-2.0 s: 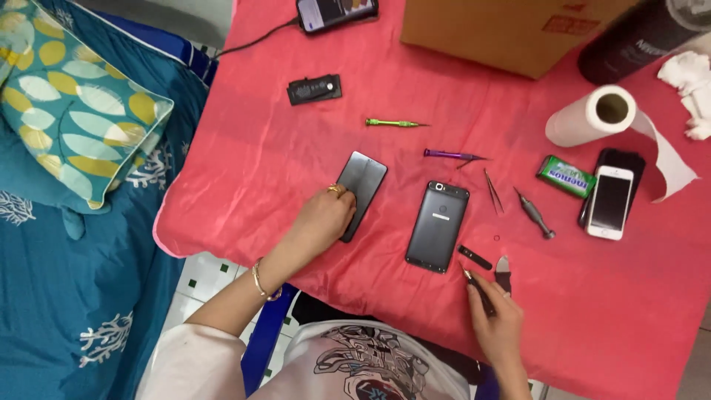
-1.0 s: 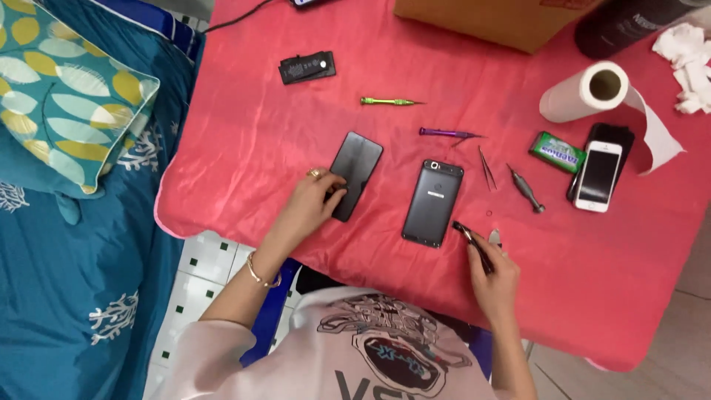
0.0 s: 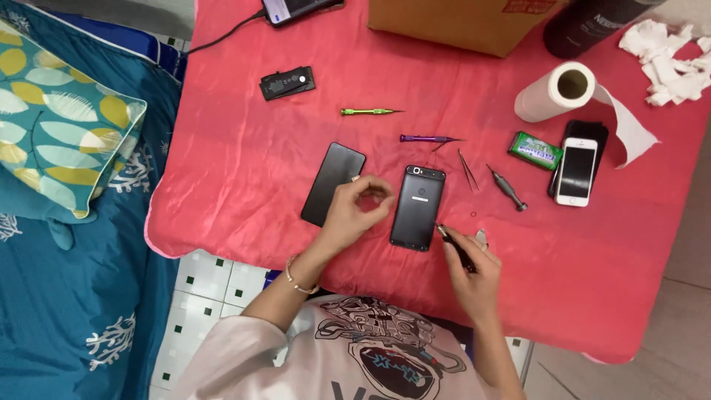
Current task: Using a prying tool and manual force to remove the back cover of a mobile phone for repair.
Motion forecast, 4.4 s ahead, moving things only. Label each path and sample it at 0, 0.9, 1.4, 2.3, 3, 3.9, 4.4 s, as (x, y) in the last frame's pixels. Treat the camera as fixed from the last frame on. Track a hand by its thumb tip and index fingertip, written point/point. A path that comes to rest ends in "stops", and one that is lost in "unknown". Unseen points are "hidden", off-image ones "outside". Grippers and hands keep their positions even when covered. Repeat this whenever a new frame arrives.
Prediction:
black-handled precision screwdriver: (458, 250) (450, 248) (451, 252) (461, 254) (438, 249) (453, 224) (454, 225)
left hand: (392, 204)/(393, 192) (411, 214)/(416, 206) (413, 225)/(418, 221) (420, 232)/(428, 225) (416, 234)/(423, 218) (307, 100)/(305, 84) (319, 38)/(294, 4)
right hand: (444, 243)/(442, 231) (438, 243)/(437, 231) (439, 248)/(437, 237) (447, 244)/(443, 237) (438, 247)/(429, 245) (461, 227)/(453, 224) (459, 227)/(450, 222)

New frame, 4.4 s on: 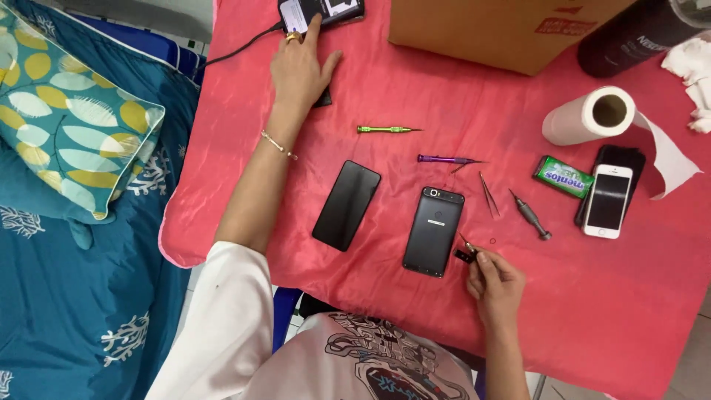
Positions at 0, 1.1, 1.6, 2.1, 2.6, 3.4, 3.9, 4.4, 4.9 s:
black-handled precision screwdriver: (474, 252) (440, 262) (479, 257) (510, 241) (508, 242) hidden hidden (508, 242) (513, 234)
left hand: (339, 50)/(315, 15) (409, 233)/(416, 232) (407, 228)/(407, 224) (402, 240)/(402, 246) (411, 245)/(410, 239) (415, 247)/(412, 241) (411, 247)/(408, 238) (404, 247)/(404, 245) (359, 196)/(363, 196)
right hand: (480, 255)/(470, 248) (434, 253)/(426, 247) (477, 249)/(472, 241) (509, 243)/(516, 229) (508, 248)/(515, 235) (455, 156)/(451, 149) (459, 183)/(457, 176) (504, 235)/(500, 232) (514, 261)/(519, 251)

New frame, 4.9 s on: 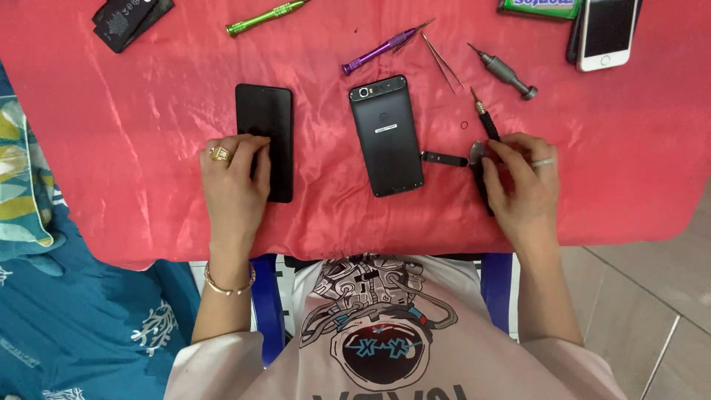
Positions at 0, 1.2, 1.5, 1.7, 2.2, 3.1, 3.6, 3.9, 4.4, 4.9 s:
narrow black camera cover strip: (444, 159) (469, 137) (387, 100) (373, 94) (380, 91) (383, 89) (383, 89) (382, 91) (388, 91) (389, 92)
tiny black rubber ring: (463, 124) (463, 124) hidden hidden hidden hidden hidden (485, 142) (504, 126) (493, 126)
left hand: (263, 144)/(266, 144) (370, 158)/(350, 123) (359, 143)/(340, 107) (358, 138)/(341, 107) (366, 126)/(358, 97) (379, 116)/(376, 91) (379, 119)/(375, 94) (378, 120)/(374, 95) (381, 103)/(378, 90) (379, 107)/(379, 100)
right hand: (489, 157)/(492, 144) (474, 145)/(477, 132) (404, 103)/(401, 89) (389, 95)/(386, 83) (393, 97)/(387, 72) (475, 130)/(476, 132) (475, 126)/(475, 128) (488, 142)/(491, 134) (518, 135)/(512, 122) (513, 133)/(503, 126)

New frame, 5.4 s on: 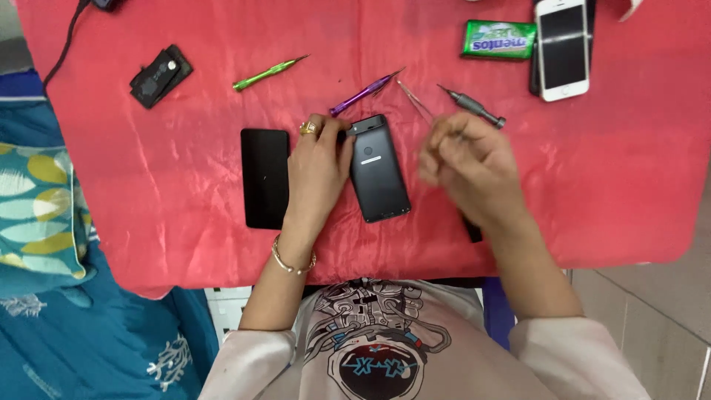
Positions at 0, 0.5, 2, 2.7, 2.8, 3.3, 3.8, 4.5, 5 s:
narrow black camera cover strip: (366, 124) (351, 123) (347, 112) (345, 112) (345, 113) (354, 116) (359, 108) (356, 108) (357, 144)
left hand: (352, 140)/(349, 129) (344, 146)/(331, 130) (343, 137)/(329, 121) (351, 140)/(338, 127) (352, 140)/(340, 129) (349, 140)/(336, 119) (343, 140)/(337, 135) (337, 142)/(333, 133) (335, 147)/(334, 133)
right hand: (440, 141)/(435, 142) (381, 117)/(378, 121) (373, 121)/(368, 106) (365, 128)/(366, 108) (364, 128)/(366, 106) (370, 130)/(372, 119) (369, 138)/(358, 117) (363, 115)/(351, 84) (375, 161)/(368, 161)

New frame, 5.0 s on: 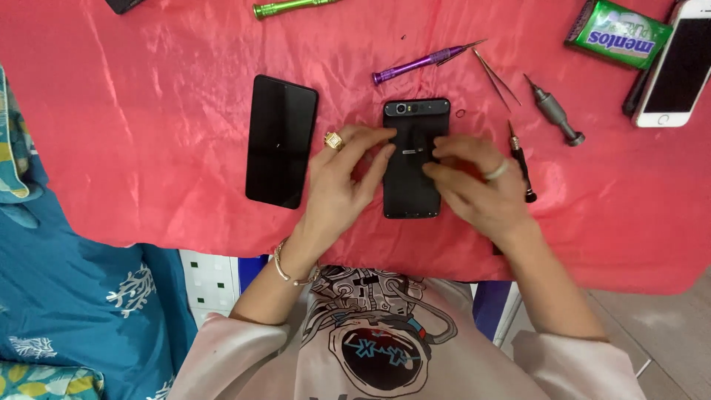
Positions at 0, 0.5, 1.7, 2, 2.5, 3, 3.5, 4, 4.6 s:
narrow black camera cover strip: (420, 149) (416, 151) (391, 147) (393, 177) (387, 171) (440, 172) (432, 182) (428, 200) (416, 248)
tiny black rubber ring: (460, 113) (460, 113) (472, 124) (472, 132) (495, 142) (510, 175) (437, 185) hidden hidden
left hand: (393, 147)/(398, 132) (385, 152)/(389, 140) (388, 167)/(388, 139) (387, 199)/(394, 169) (385, 190)/(388, 167) (431, 190)/(439, 167) (422, 203)/(429, 178) (420, 219)/(426, 198) (407, 260)/(414, 237)
right hand: (433, 171)/(426, 170) (457, 119)/(461, 106) (476, 121)/(479, 121) (478, 126)/(481, 132) (500, 139)/(502, 142) (514, 175)/(501, 173) (446, 180)/(447, 176) (439, 190)/(436, 195) (442, 242)/(445, 238)

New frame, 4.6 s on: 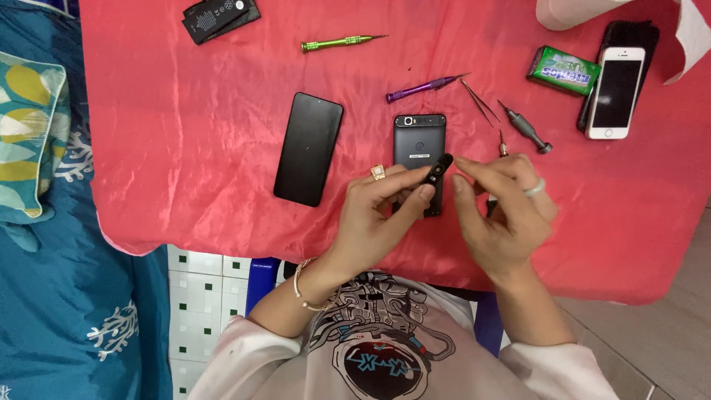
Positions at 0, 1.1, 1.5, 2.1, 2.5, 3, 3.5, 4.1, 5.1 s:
narrow black camera cover strip: (438, 170) (439, 174) (439, 175) (438, 173) (436, 173) (435, 175) (435, 174) (433, 175) (440, 184)
right hand: (456, 169)/(458, 161) (442, 175)/(437, 178) (441, 182)/(440, 182) (440, 177)/(439, 179) (438, 178)/(435, 181) (436, 181)/(433, 184) (437, 177)/(433, 181) (435, 176)/(428, 182) (448, 175)/(453, 169)

